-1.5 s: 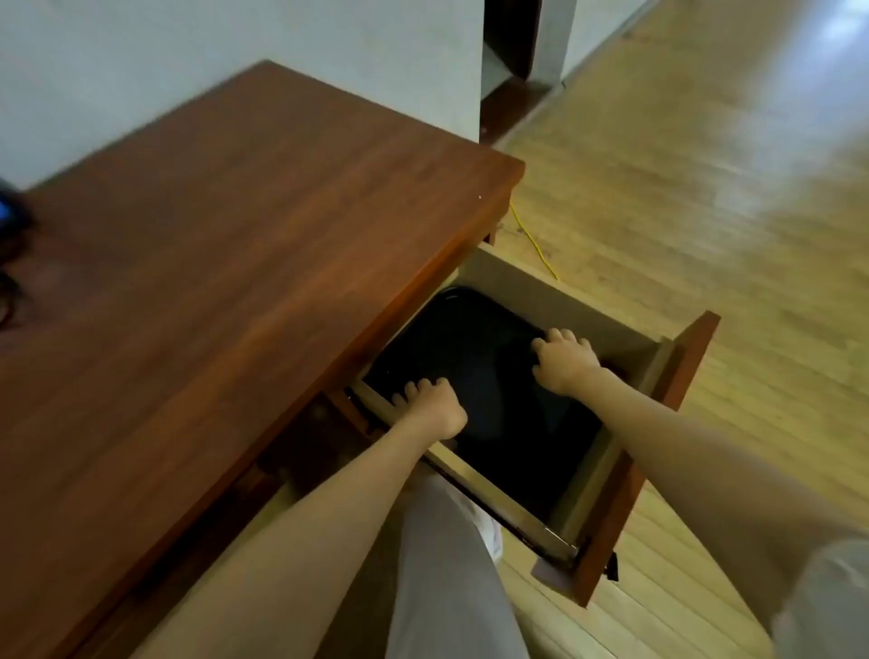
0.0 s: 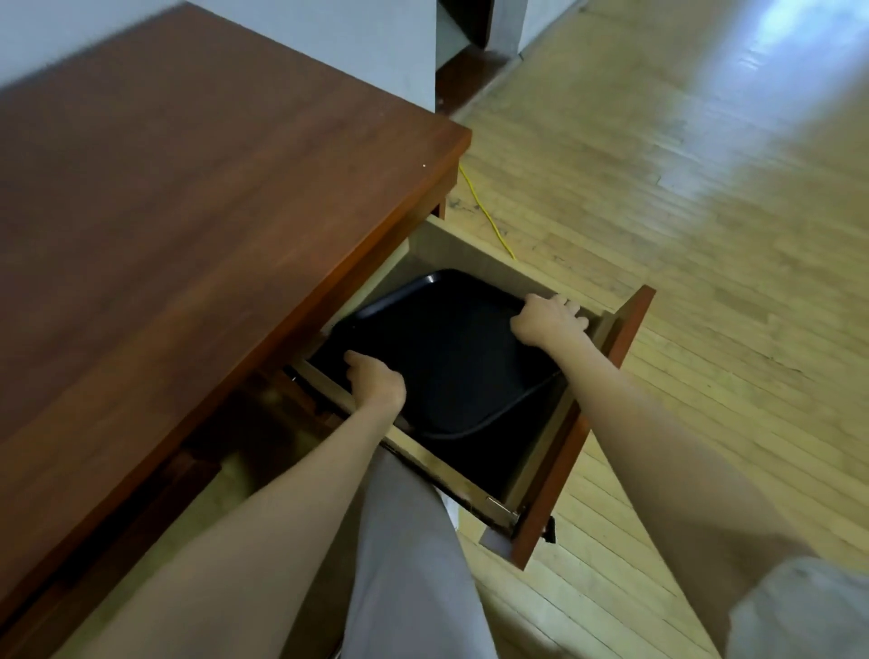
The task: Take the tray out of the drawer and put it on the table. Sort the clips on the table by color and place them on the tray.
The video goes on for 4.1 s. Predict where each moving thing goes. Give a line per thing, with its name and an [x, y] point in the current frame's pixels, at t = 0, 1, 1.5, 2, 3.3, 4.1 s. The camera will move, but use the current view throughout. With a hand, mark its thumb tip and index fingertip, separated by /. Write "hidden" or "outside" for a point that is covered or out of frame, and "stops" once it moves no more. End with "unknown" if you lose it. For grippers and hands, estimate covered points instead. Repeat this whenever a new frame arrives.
black plastic tray: [445, 353] [461, 389] [92, 448] outside outside outside
left hand: [381, 378]/[352, 352] [336, 413]/[342, 371] outside outside outside outside
right hand: [526, 322]/[534, 310] [584, 425]/[620, 390] [262, 406]/[265, 361] [23, 473]/[52, 443] outside outside

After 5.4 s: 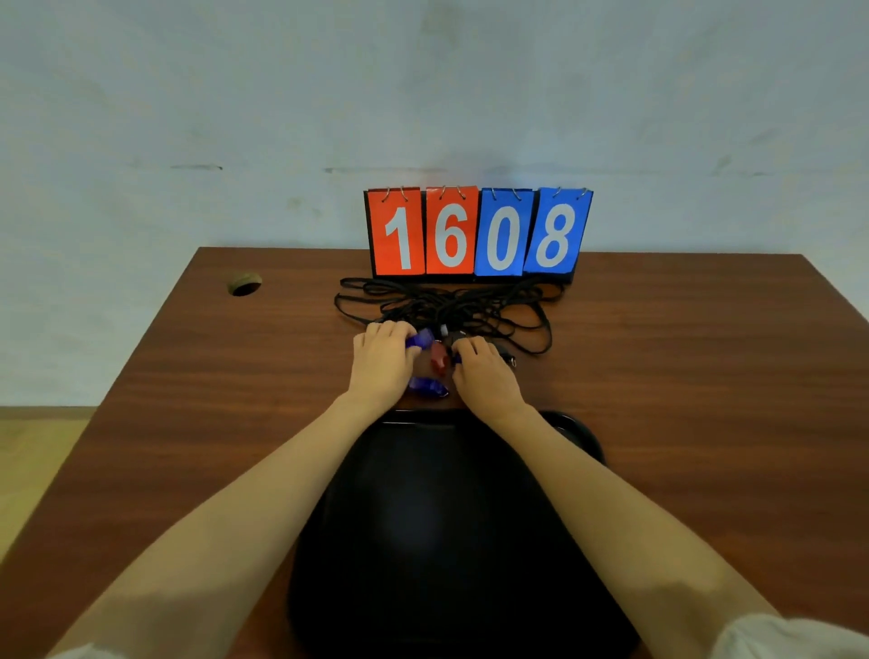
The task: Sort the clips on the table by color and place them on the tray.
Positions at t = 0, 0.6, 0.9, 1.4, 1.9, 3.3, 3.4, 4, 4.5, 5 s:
blue whistle clip: [421, 338] [377, 472] [372, 486] [366, 489] [357, 464] hidden hidden hidden [352, 452] [352, 452]
blue whistle clip: hidden [446, 437] [445, 462] [439, 454] [412, 455] [382, 445] hidden hidden hidden hidden
blue whistle clip: [429, 389] [429, 389] [429, 389] [429, 389] [429, 389] [429, 389] [429, 389] [440, 392] [432, 409] [432, 455]
red whistle clip: [477, 376] [477, 376] [477, 376] [477, 376] [477, 376] [477, 376] [477, 376] [477, 385] [500, 363] [501, 431]
left hand: [412, 342]/[412, 328] [382, 459]/[374, 458] [386, 475]/[361, 453] [380, 471]/[379, 451] [354, 476]/[363, 442] [367, 454]/[375, 416] [384, 435]/[395, 402] [419, 387]/[436, 362] [451, 415]/[432, 396] [456, 463]/[418, 436]
right hand: [459, 362]/[457, 344] [465, 424]/[451, 419] [465, 450]/[454, 442] [425, 465]/[430, 445] [408, 479]/[406, 452] [411, 445]/[412, 406] [450, 417]/[449, 386] [494, 384]/[476, 371] [500, 366]/[498, 348] [488, 440]/[495, 425]

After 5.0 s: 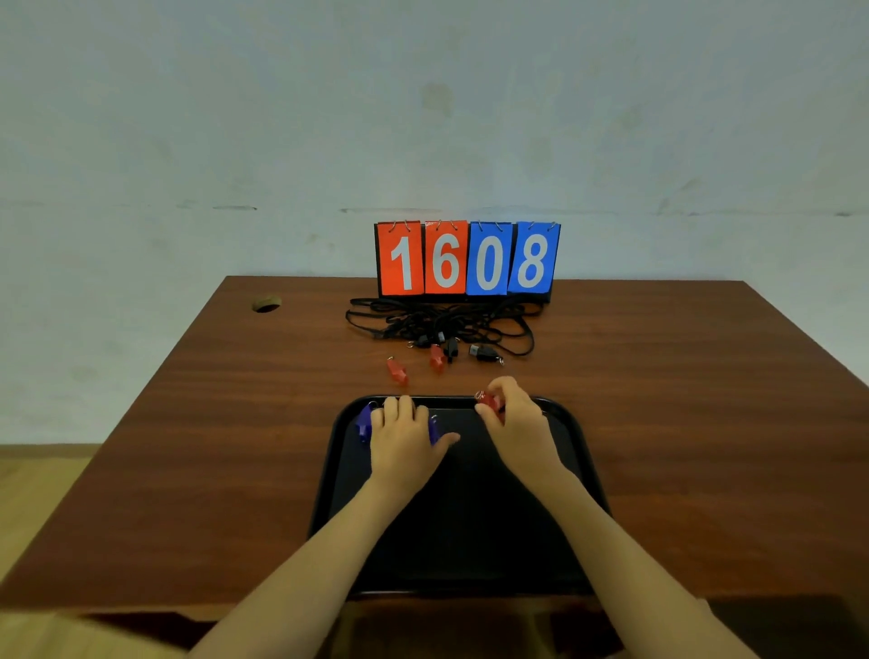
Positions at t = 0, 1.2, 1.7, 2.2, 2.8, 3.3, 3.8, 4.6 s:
blue whistle clip: [433, 429] [419, 423] stops
red whistle clip: [492, 401] [444, 421] stops
red whistle clip: [396, 370] [396, 370] [396, 370] [396, 370] [401, 377] [405, 384] [401, 374] [428, 419]
red whistle clip: [437, 356] [437, 356] [437, 356] [437, 356] [437, 356] [434, 361] [449, 357] [473, 415]
left hand: [454, 431]/[421, 413] [410, 469]/[409, 440] [406, 471]/[406, 441] [414, 430]/[418, 398] [412, 375]/[408, 358] [409, 373]/[401, 357] [401, 382]/[396, 370] [431, 431]/[435, 400]
right hand: [480, 406]/[486, 394] [442, 418]/[434, 399] [442, 422]/[443, 406] [440, 426]/[445, 403] [456, 361]/[454, 343] [436, 366]/[435, 344] [449, 365]/[442, 341] [471, 420]/[471, 400]

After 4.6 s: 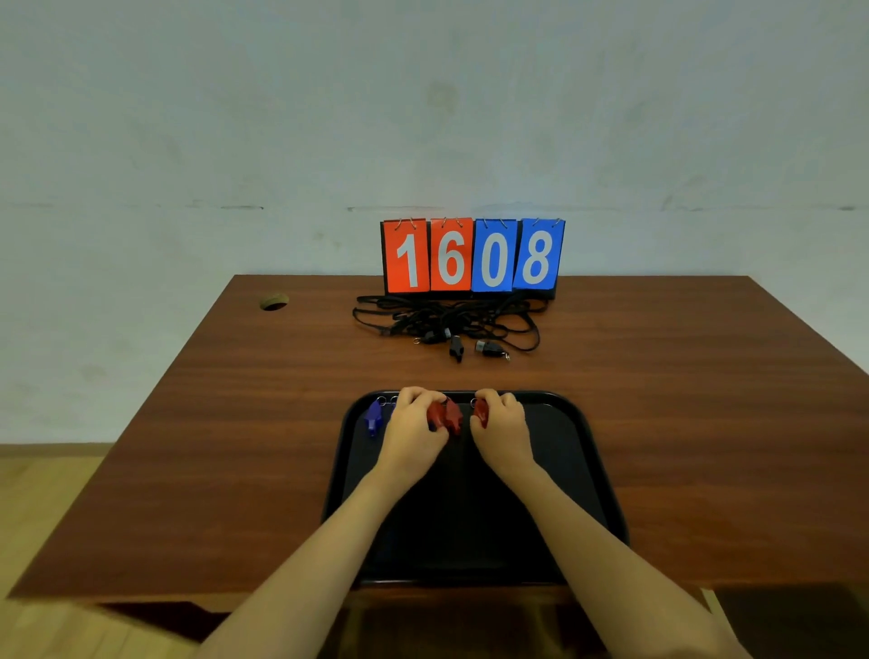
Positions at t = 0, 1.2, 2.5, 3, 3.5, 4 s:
red whistle clip: [436, 413] [514, 421] [473, 412] stops
red whistle clip: [481, 409] [533, 423] [497, 416] stops
black whistle clip: [434, 336] [434, 336] [434, 336] [434, 336] [449, 342] [418, 345]
left hand: [440, 424]/[443, 393] [527, 434]/[518, 388] [467, 402]/[470, 378] [433, 348]/[430, 328] [441, 345]/[436, 336] [412, 348]/[407, 335]
right hand: [478, 413]/[478, 394] [530, 429]/[530, 408] [501, 400]/[502, 380] [491, 354]/[487, 330] [490, 355]/[485, 348] [501, 350]/[499, 327]

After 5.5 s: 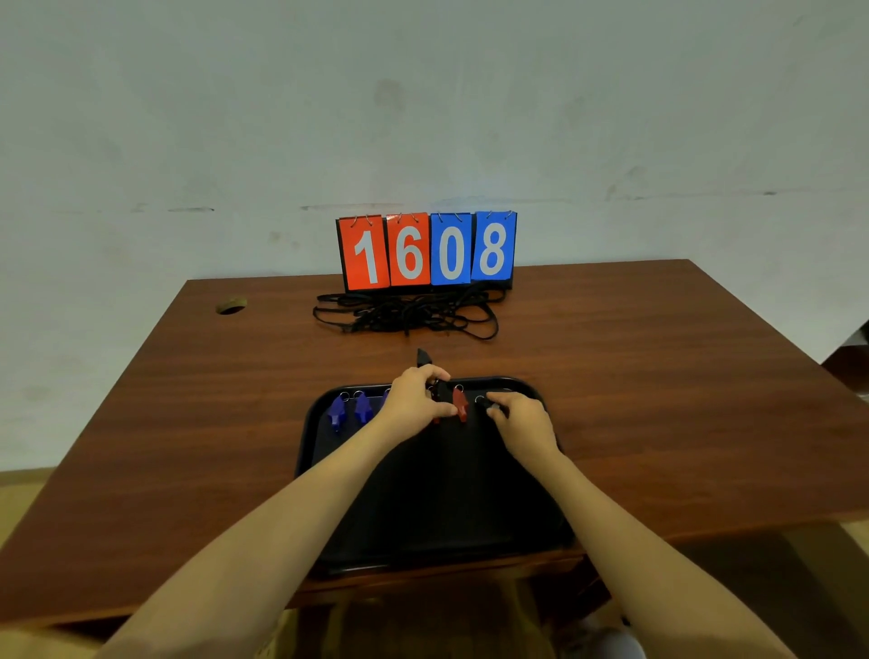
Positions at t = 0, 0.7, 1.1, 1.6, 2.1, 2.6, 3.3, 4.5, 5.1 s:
black whistle clip: [439, 389] [441, 390] [441, 382] [483, 399] [524, 394] [507, 395] stops
black whistle clip: [424, 359] [424, 359] [424, 359] [424, 359] [426, 359] [427, 360] [430, 350] [537, 395] [525, 398]
left hand: [456, 407]/[449, 375] [445, 391]/[450, 370] [447, 391]/[451, 367] [471, 391]/[463, 356] [434, 371]/[433, 350] [427, 362]/[424, 338] [433, 351]/[426, 335] [492, 412]/[505, 383] [487, 415]/[502, 382]
right hand: [494, 405]/[492, 389] [479, 418]/[483, 394] [474, 413]/[483, 387] [473, 421]/[479, 371] [521, 408]/[522, 386] [501, 405]/[507, 386] [507, 397]/[512, 374] [537, 393]/[536, 388] [526, 395]/[520, 389]

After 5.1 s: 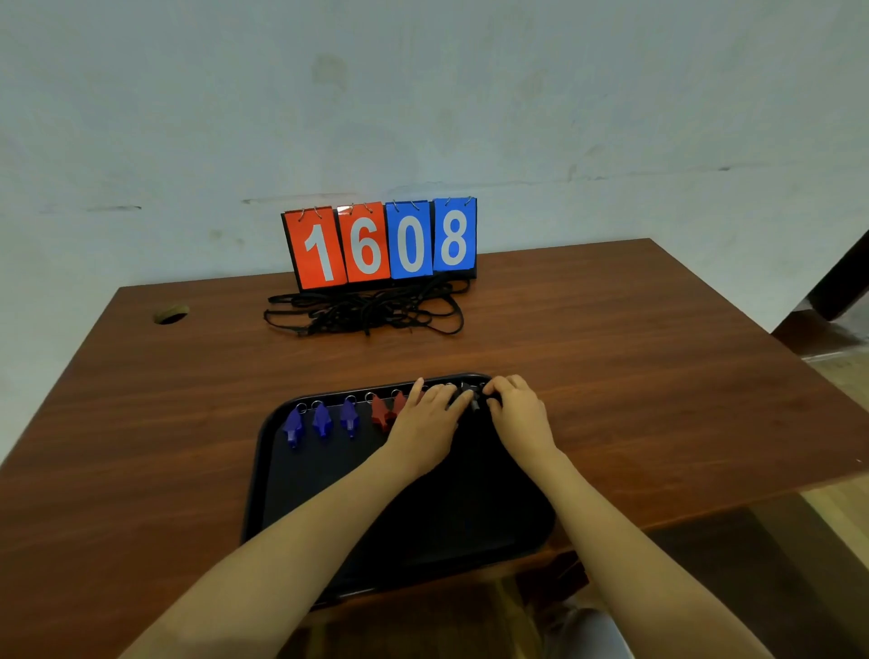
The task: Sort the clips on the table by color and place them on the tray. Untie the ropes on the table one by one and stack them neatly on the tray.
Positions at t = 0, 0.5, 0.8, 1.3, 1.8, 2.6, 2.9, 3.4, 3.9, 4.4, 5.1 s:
red whistle clip: [399, 404] [399, 404] [399, 404] [399, 404] [399, 407] [398, 412] [377, 414] hidden hidden hidden [399, 410]
red whistle clip: [426, 407] [426, 407] [426, 407] [426, 407] [426, 407] [406, 408] [399, 408] [420, 406] stops
left hand: [455, 417]/[468, 381] [446, 415]/[458, 393] [462, 416]/[482, 379] [451, 419]/[472, 385] [412, 408]/[412, 374] [380, 413]/[378, 392] [379, 417]/[379, 386] [401, 418]/[400, 393] [425, 418]/[427, 384] [418, 411]/[424, 387] [370, 330]/[378, 314]
right hand: [494, 393]/[487, 386] [490, 402]/[488, 382] [489, 403]/[487, 383] [488, 409]/[477, 380] [484, 406]/[475, 374] [399, 416]/[389, 393] [404, 421]/[394, 387] [429, 414]/[416, 390] [445, 415]/[443, 380] [446, 412]/[436, 384] [415, 326]/[413, 311]

